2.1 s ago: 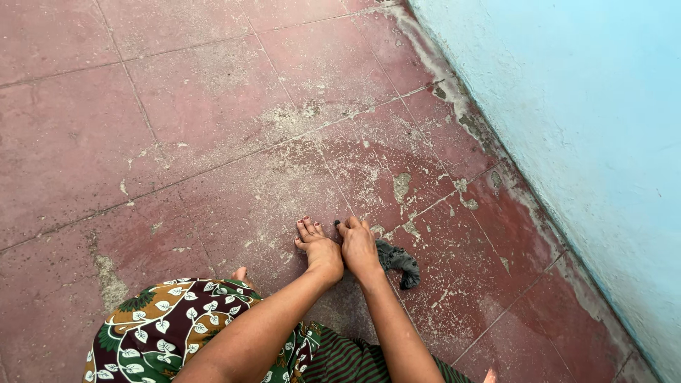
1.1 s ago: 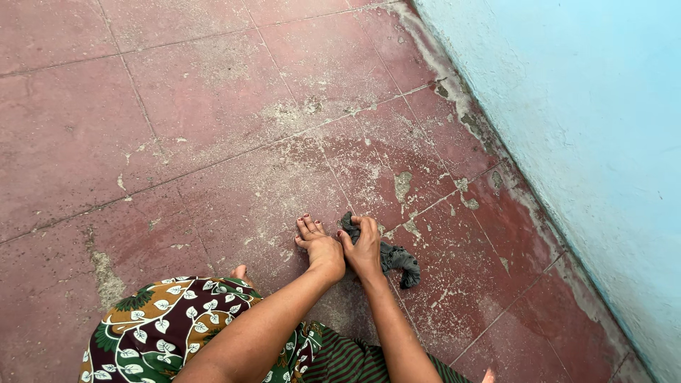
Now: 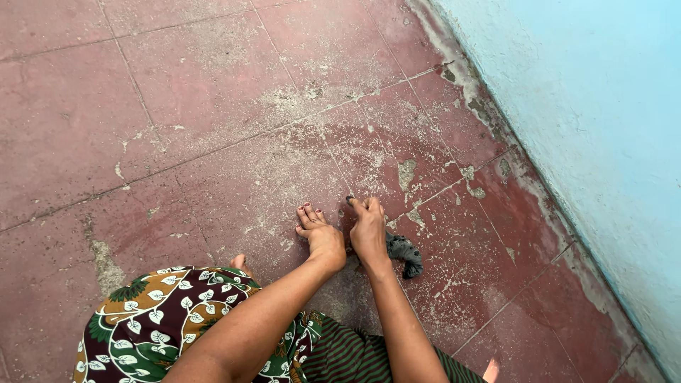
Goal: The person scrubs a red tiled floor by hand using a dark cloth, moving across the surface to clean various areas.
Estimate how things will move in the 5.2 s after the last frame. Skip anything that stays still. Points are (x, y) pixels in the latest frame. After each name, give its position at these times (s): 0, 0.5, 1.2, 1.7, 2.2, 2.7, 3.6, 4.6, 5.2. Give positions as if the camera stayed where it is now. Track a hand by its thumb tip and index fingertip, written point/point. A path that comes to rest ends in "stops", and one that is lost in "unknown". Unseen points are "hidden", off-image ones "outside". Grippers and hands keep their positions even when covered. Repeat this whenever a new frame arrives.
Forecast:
dark gray cloth: (397, 248) (401, 251) (401, 251) (399, 252) (402, 252) (436, 258) (418, 263) (398, 259) (398, 256)
left hand: (330, 236)/(316, 211) (331, 240)/(319, 213) (332, 236)/(318, 212) (333, 238)/(317, 211) (331, 234)/(317, 211) (334, 232)/(323, 208) (339, 236)/(328, 208) (338, 236)/(330, 210) (338, 239)/(333, 220)
right hand: (364, 218)/(353, 198) (364, 227)/(346, 214) (364, 228)/(347, 214) (363, 228)/(349, 213) (371, 217)/(361, 206) (392, 254)/(387, 227) (386, 284)/(372, 257) (361, 269)/(349, 258) (359, 256)/(352, 249)

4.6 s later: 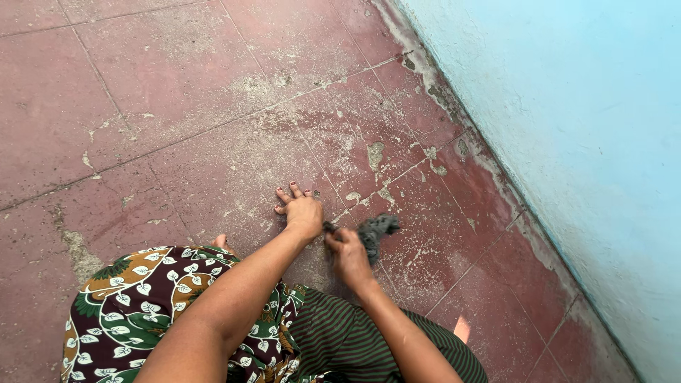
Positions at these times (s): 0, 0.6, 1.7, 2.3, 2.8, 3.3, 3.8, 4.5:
dark gray cloth: (372, 231) (372, 227) (350, 222) (347, 208) (360, 190) (424, 207) (404, 220) (355, 230)
left hand: (315, 214)/(306, 190) (316, 216)/(309, 199) (309, 201)/(310, 205) (316, 232)/(329, 187) (312, 223)/(325, 185) (305, 235)/(320, 186) (308, 234)/(324, 200) (314, 239)/(323, 205)
right hand: (339, 243)/(327, 234) (336, 231)/(329, 224) (320, 239)/(311, 239) (327, 232)/(328, 213) (342, 214)/(340, 193) (391, 214)/(407, 202) (382, 243)/(390, 221) (338, 258)/(328, 236)

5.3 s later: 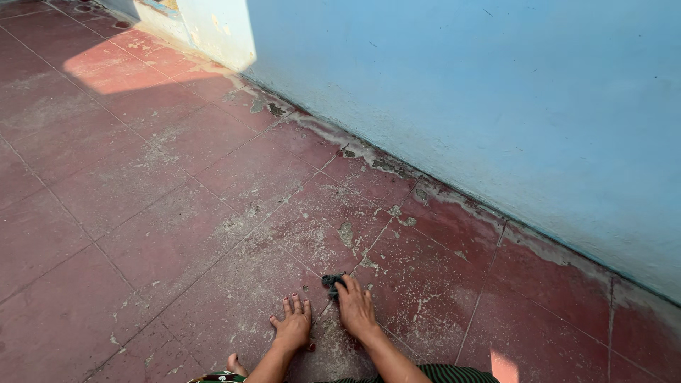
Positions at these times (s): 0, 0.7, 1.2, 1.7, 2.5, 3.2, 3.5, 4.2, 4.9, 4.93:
dark gray cloth: (333, 283) (374, 270) (336, 279) (317, 285) (363, 290) (363, 293) (374, 278) (413, 264) (390, 261) (372, 263)
left hand: (312, 350)/(304, 300) (309, 346)/(304, 299) (307, 339)/(303, 299) (308, 343)/(304, 302) (304, 342)/(303, 299) (303, 339)/(303, 299) stops
right hand: (342, 297)/(338, 283) (378, 289)/(381, 269) (352, 298)/(339, 280) (318, 322)/(318, 290) (334, 313)/(342, 282) (385, 297)/(351, 287) (393, 282)/(384, 253) (395, 276)/(408, 257) (380, 268)/(397, 266) (367, 281)/(376, 267)

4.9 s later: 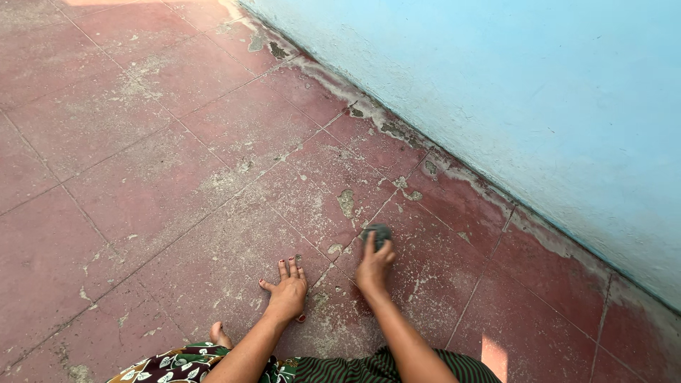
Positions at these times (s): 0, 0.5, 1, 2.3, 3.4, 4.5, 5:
dark gray cloth: (377, 236) (435, 241) (391, 234) (397, 239) (281, 237) (278, 196) (365, 198)
left hand: (294, 302)/(300, 266) (293, 304)/(298, 265) (291, 293)/(300, 263) (298, 298)/(299, 260) (303, 254)/(286, 236) (283, 216)/(287, 204) (349, 212)/(363, 207)
right hand: (370, 254)/(380, 241) (422, 238)/(440, 238) (385, 238)/(394, 238) (392, 267)/(396, 244) (368, 283)/(383, 255) (360, 271)/(391, 254) (359, 271)/(389, 256)

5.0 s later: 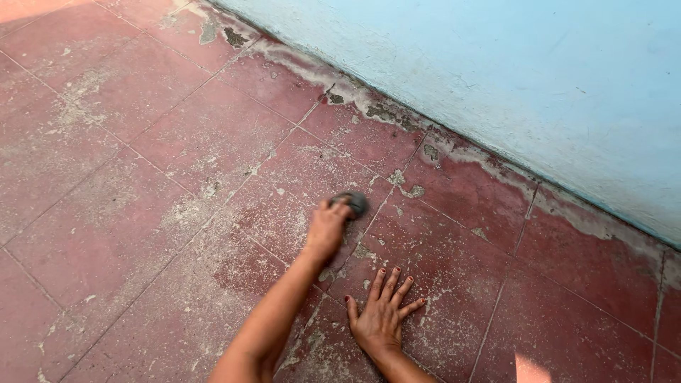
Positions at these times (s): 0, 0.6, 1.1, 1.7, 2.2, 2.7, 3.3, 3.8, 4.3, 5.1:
dark gray cloth: (350, 204) (403, 221) (254, 197) (188, 224) (260, 228) (350, 252) (247, 192) (348, 164) (351, 207) (356, 270)
left hand: (334, 225)/(349, 215) (385, 233)/(402, 226) (259, 202)/(254, 211) (205, 241)/(210, 228) (246, 250)/(261, 238) (330, 271)/(353, 240) (258, 206)/(251, 179) (338, 181)/(358, 167) (337, 236)/(363, 215) (333, 291)/(355, 267)

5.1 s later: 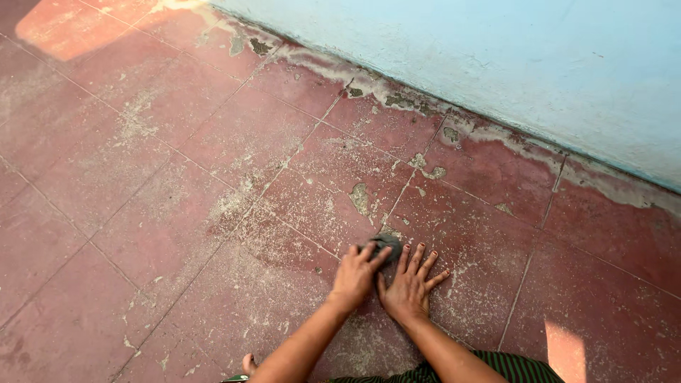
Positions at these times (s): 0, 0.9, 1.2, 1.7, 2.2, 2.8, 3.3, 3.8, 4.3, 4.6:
dark gray cloth: (384, 250) (243, 242) (361, 270) (300, 252) (260, 230) (286, 218) (374, 239) (340, 227) (256, 226) (384, 244)
left hand: (364, 271)/(383, 247) (252, 267)/(255, 236) (351, 288)/(356, 269) (301, 268)/(300, 251) (263, 244)/(263, 228) (281, 238)/(290, 214) (353, 250)/(368, 231) (334, 244)/(344, 220) (267, 246)/(265, 220) (368, 263)/(380, 239)

